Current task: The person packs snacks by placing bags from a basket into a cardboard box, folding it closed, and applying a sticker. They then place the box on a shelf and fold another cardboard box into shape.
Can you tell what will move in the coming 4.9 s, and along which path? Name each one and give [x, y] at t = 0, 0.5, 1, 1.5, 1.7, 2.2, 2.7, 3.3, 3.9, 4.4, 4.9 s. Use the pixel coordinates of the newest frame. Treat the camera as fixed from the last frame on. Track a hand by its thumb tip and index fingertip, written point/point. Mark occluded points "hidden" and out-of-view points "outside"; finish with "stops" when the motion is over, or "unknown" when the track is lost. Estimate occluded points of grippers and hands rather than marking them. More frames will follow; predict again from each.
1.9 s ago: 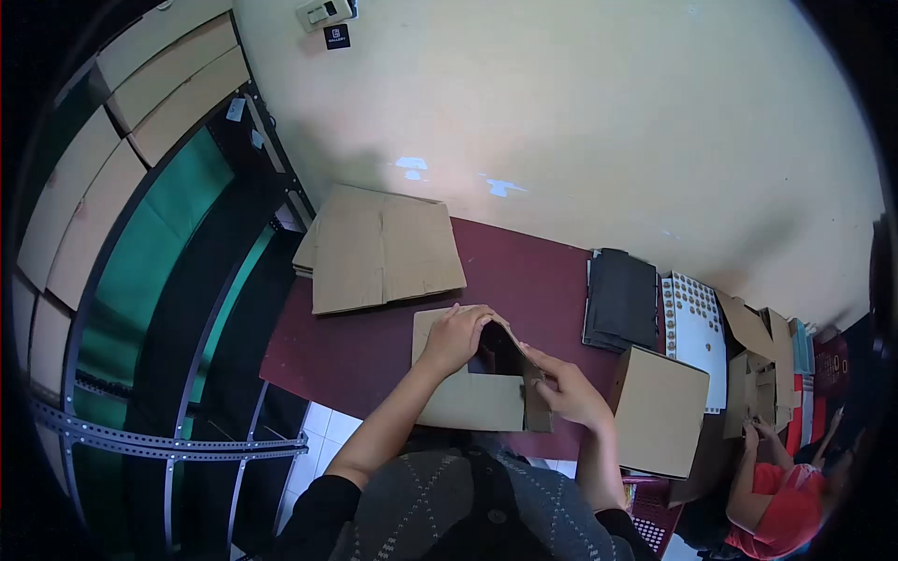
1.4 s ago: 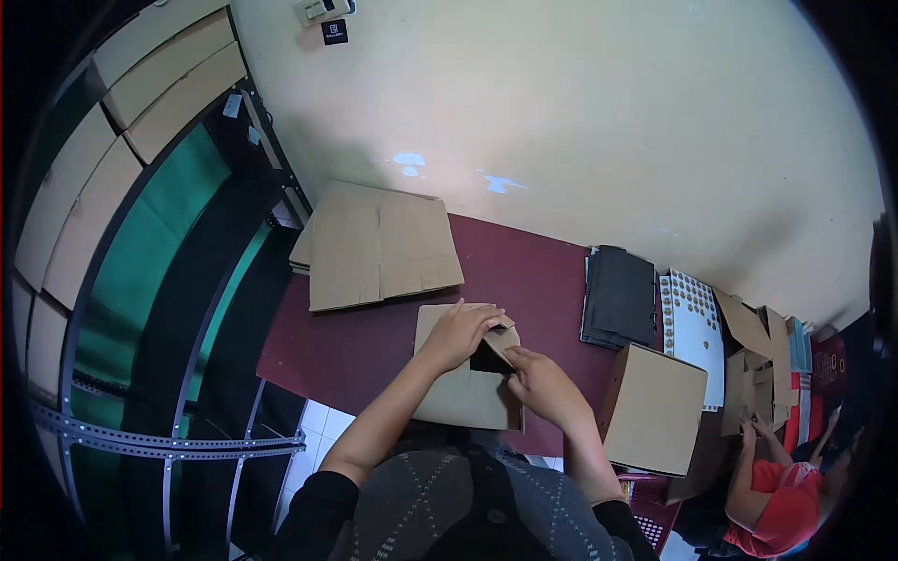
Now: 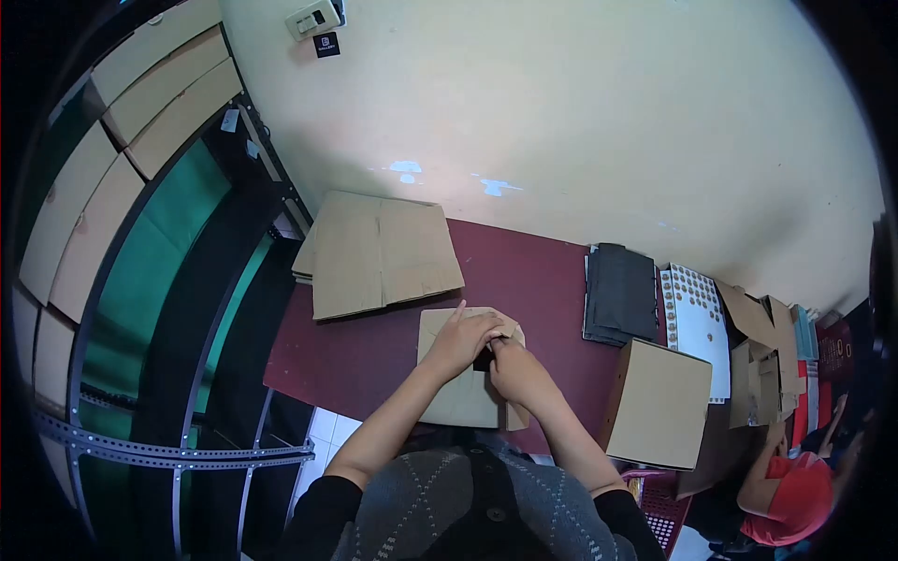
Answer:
small square cardboard box with flaps: [473, 370] [471, 371] [472, 370] [473, 367] [470, 368] [459, 370] [479, 364] [479, 372] [483, 369] [505, 348] [505, 357]
left hand: [495, 334]/[500, 324] [475, 356]/[485, 319] [475, 353]/[493, 326] [479, 358]/[493, 345] [477, 361]/[488, 348] [428, 357]/[405, 328] [394, 339]/[420, 329] [421, 355]/[415, 338] [444, 391]/[428, 354] [459, 364]/[455, 328] [477, 376]/[477, 338]
right hand: [496, 356]/[496, 344] [492, 362]/[494, 357] [480, 364]/[489, 354] [495, 362]/[511, 338] [530, 357]/[532, 339] [499, 353]/[504, 333] [567, 315]/[553, 290] [537, 347]/[540, 331] [515, 380]/[538, 356] [502, 389]/[505, 350] [491, 414]/[484, 389]

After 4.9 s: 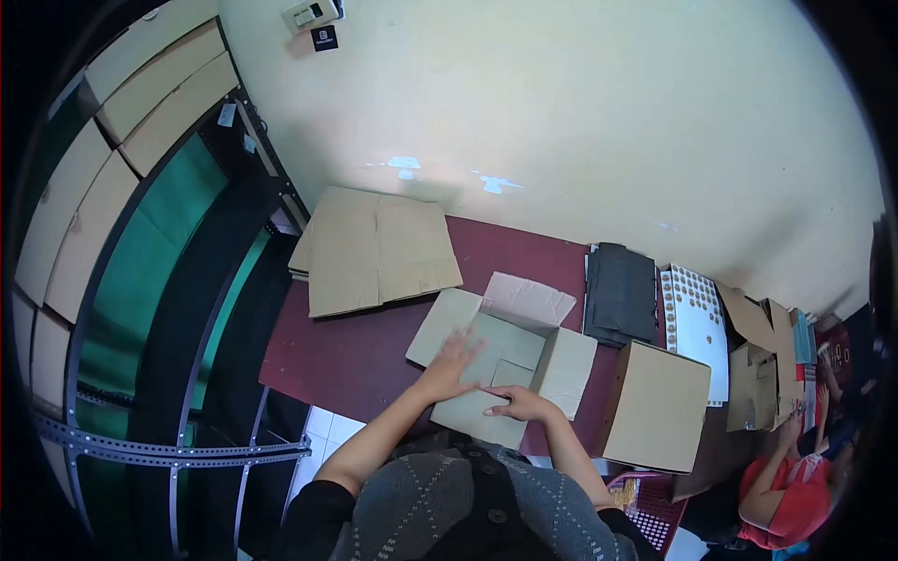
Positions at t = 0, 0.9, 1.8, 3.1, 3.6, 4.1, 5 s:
wide lidded cardboard box with sticker: [655, 407] [655, 407] [655, 407] [655, 407] [655, 407] [653, 409] [646, 427]
left hand: [475, 376]/[474, 338] [471, 419]/[472, 407] [468, 416]/[468, 404] [564, 468]/[582, 459] [597, 443]/[585, 420] [602, 450]/[601, 457] [618, 461]/[622, 469]
right hand: [487, 416]/[481, 390] [498, 346]/[501, 311] [519, 334]/[520, 327] [579, 517]/[597, 516] [706, 451]/[713, 444] [702, 418]/[688, 416] [683, 460]/[677, 449]

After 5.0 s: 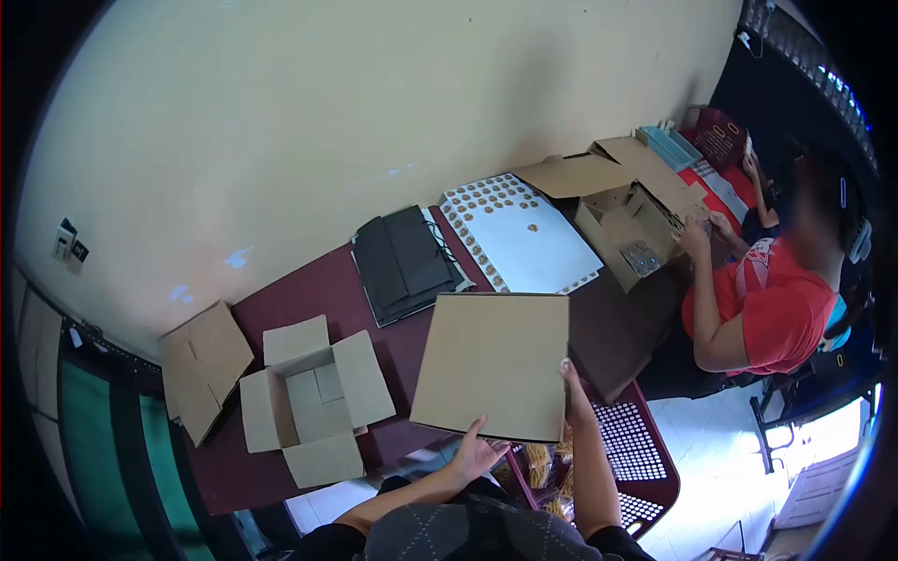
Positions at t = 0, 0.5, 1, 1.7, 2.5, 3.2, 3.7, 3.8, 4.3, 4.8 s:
wide lidded cardboard box with sticker: [495, 365] [524, 330] [165, 448] hidden hidden hidden hidden hidden hidden hidden
left hand: [483, 417]/[502, 419] [477, 417]/[491, 403] outside/[216, 527] unknown
right hand: [562, 370]/[560, 358] [619, 403]/[603, 384] [303, 527]/[273, 489] [143, 514]/[136, 483] unknown

